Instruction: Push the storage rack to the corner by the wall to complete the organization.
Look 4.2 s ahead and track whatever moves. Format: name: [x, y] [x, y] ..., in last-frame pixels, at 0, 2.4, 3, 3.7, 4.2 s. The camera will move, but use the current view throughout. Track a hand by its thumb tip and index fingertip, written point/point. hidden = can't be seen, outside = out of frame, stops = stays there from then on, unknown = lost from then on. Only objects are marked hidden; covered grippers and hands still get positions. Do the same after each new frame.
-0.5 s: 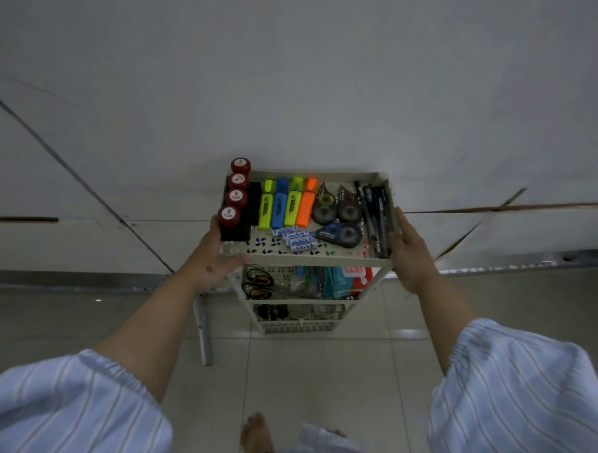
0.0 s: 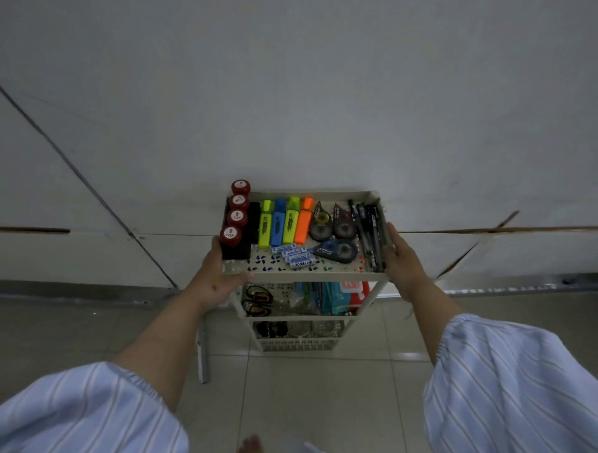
white tiered storage rack with stationery: [302, 268] [316, 280] [301, 278] [284, 283] [287, 282]
left hand: [253, 271]/[233, 233] [249, 289]/[215, 268] [233, 295]/[222, 263] [234, 305]/[205, 262] [223, 302]/[215, 261]
right hand: [384, 244]/[386, 224] [379, 280]/[392, 249] [369, 275]/[384, 255] [371, 284]/[383, 269] [373, 285]/[376, 269]

